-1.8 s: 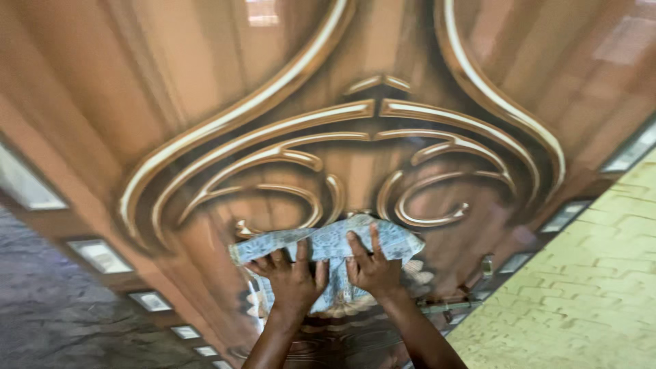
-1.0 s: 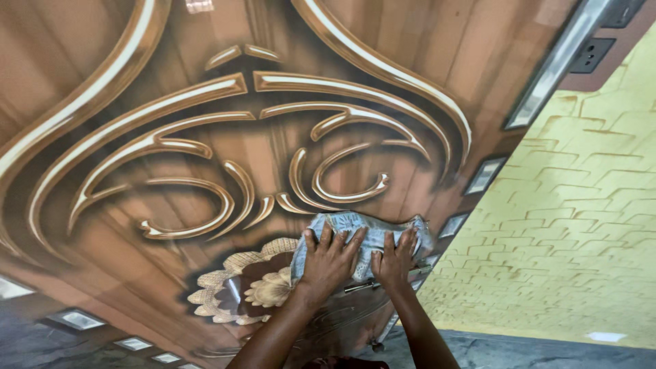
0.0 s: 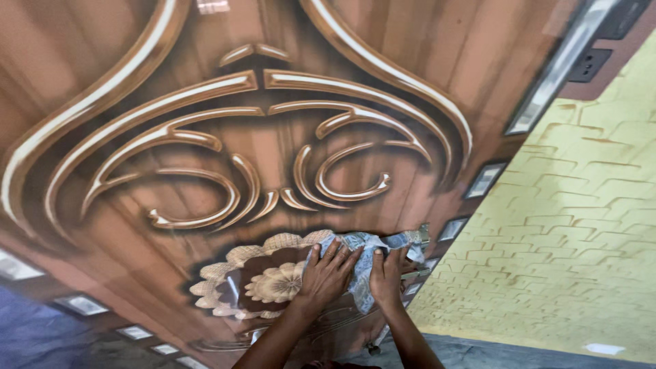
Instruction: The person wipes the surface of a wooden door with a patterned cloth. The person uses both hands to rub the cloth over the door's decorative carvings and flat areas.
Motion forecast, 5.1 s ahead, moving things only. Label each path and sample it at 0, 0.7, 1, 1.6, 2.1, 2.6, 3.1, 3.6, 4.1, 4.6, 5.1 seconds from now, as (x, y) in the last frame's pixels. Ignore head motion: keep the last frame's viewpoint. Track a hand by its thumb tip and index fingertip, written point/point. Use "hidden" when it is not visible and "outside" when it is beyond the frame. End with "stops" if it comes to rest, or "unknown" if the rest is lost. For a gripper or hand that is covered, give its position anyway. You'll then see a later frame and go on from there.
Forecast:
blue patterned cloth: (365, 260) (283, 265) (240, 271) (144, 288) (114, 285) (126, 294) (166, 316) (139, 327) (55, 297) (133, 328) (156, 323)
left hand: (351, 269)/(361, 246) (271, 285)/(256, 261) (234, 288)/(212, 266) (123, 294)/(88, 287) (114, 280)/(63, 283) (123, 290)/(103, 299) (165, 317)/(156, 312) (140, 321)/(125, 307) (42, 293)/(27, 278) (134, 322)/(124, 309) (157, 312)/(154, 310)
right hand: (377, 253)/(386, 246) (288, 268)/(312, 241) (244, 281)/(260, 245) (169, 297)/(168, 266) (129, 277)/(123, 254) (138, 281)/(154, 270) (173, 312)/(164, 296) (156, 325)/(136, 308) (75, 287)/(46, 270) (132, 329)/(111, 313) (178, 316)/(160, 295)

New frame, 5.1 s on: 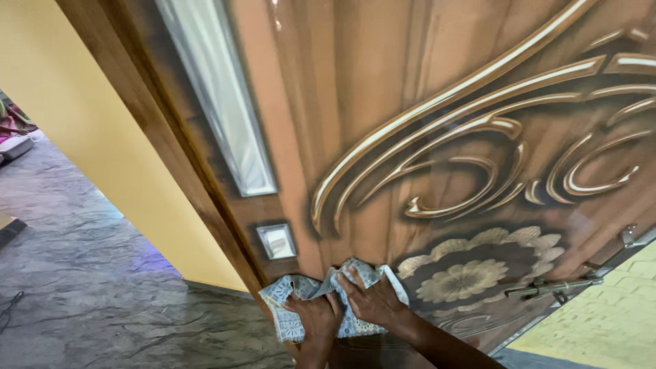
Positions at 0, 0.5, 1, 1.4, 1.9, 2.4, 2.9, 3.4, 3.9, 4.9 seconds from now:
blue patterned cloth: (333, 301) (405, 238) (424, 255) (417, 282) (424, 278) (461, 208) (472, 219) (447, 264) (410, 286) (339, 283)
left hand: (330, 291)/(324, 289) (383, 239)/(359, 217) (399, 244)/(377, 228) (415, 291)/(402, 271) (420, 281)/(391, 259) (438, 207)/(435, 175) (458, 219)/(445, 184) (438, 256)/(428, 233) (392, 281)/(388, 261) (326, 281)/(309, 267)
right hand: (351, 296)/(342, 275) (430, 228)/(441, 205) (433, 238)/(442, 214) (425, 260)/(428, 239) (433, 265)/(440, 239) (486, 201)/(513, 168) (488, 204)/(510, 168) (457, 245)/(475, 224) (430, 284)/(443, 256) (364, 293)/(362, 272)

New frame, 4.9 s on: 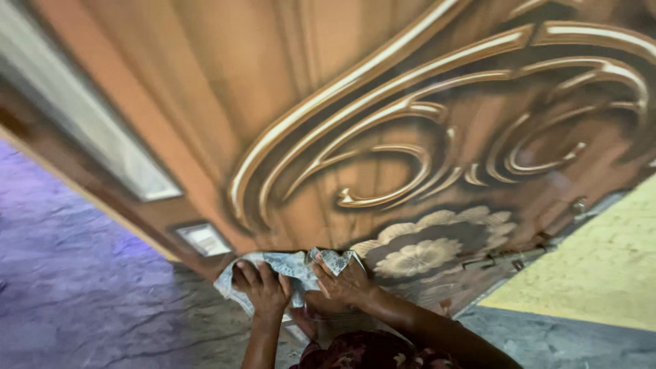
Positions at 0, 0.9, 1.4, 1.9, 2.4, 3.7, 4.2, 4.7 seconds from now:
blue patterned cloth: (292, 274) (432, 247) (443, 278) (396, 297) (348, 296) (280, 107) outside outside
left hand: (281, 272)/(260, 260) (420, 262)/(419, 235) (428, 279)/(444, 258) (378, 294)/(391, 279) (327, 297)/(325, 277) (259, 114)/(185, 53) outside outside
right hand: (318, 281)/(314, 262) (453, 244)/(481, 222) (460, 277)/(479, 258) (412, 296)/(428, 272) (363, 286)/(365, 260) (293, 108)/(286, 12) unknown

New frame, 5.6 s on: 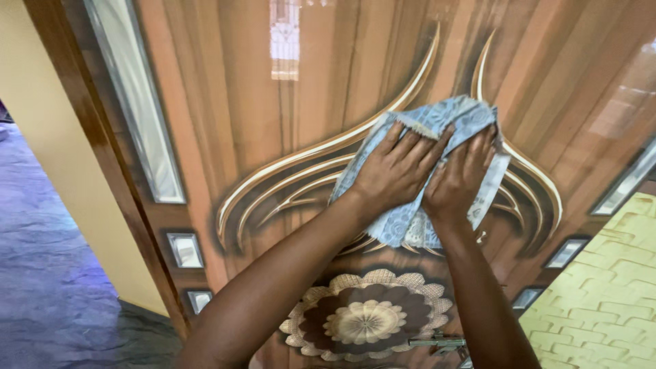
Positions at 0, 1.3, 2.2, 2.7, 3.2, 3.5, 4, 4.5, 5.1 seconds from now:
blue patterned cloth: (425, 169) (198, 102) hidden hidden (583, 25) (626, 59) (641, 142) (624, 206) (525, 285)
left hand: (432, 164)/(448, 124) (197, 103)/(141, 38) unknown
right hand: (444, 158)/(469, 126) (192, 90)/(178, 39) unknown

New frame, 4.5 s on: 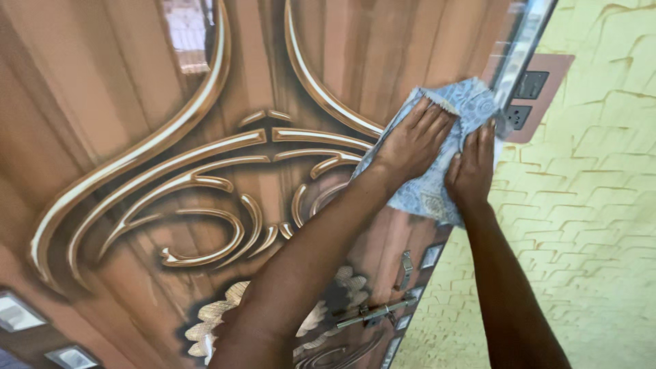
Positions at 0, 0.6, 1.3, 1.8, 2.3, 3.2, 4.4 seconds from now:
blue patterned cloth: (439, 150) (412, 238) (375, 290) (352, 312) (306, 320) (132, 335) (202, 360)
left hand: (438, 145)/(451, 114) (414, 234)/(425, 211) (371, 290)/(383, 271) (345, 304)/(359, 285) (294, 327)/(300, 317) (101, 332)/(80, 316) (193, 360)/(184, 353)
right hand: (458, 153)/(474, 126) (417, 240)/(435, 224) (376, 290)/(402, 277) (346, 305)/(373, 285) (310, 309)/(338, 293) (140, 335)/(121, 318) (214, 368)/(202, 355)

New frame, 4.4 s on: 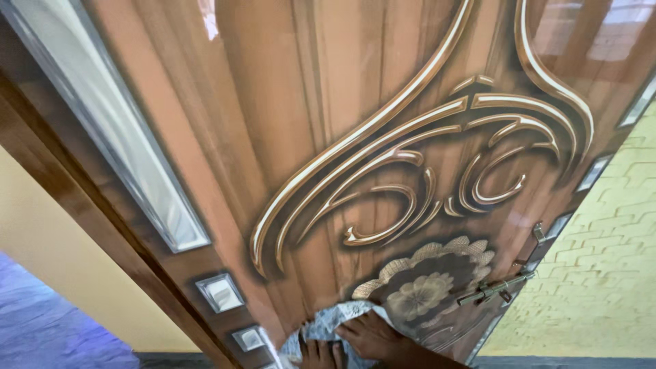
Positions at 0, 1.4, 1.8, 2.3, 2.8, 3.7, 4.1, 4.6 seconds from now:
blue patterned cloth: (340, 333) (424, 302) (469, 296) (540, 245) (552, 222) (502, 271) (491, 286) (503, 291)
left hand: (336, 333)/(326, 327) (425, 295)/(425, 272) (461, 290)/(463, 263) (522, 250)/(536, 227) (547, 235)/(547, 217) (503, 305)/(502, 281) (480, 309)/(487, 291) (494, 308)/(497, 287)
right hand: (350, 341)/(336, 329) (429, 296)/(435, 279) (472, 280)/(489, 260) (545, 234)/(574, 219) (555, 207)/(580, 181) (512, 272)/(522, 254) (495, 304)/(495, 286) (513, 297)/(518, 273)

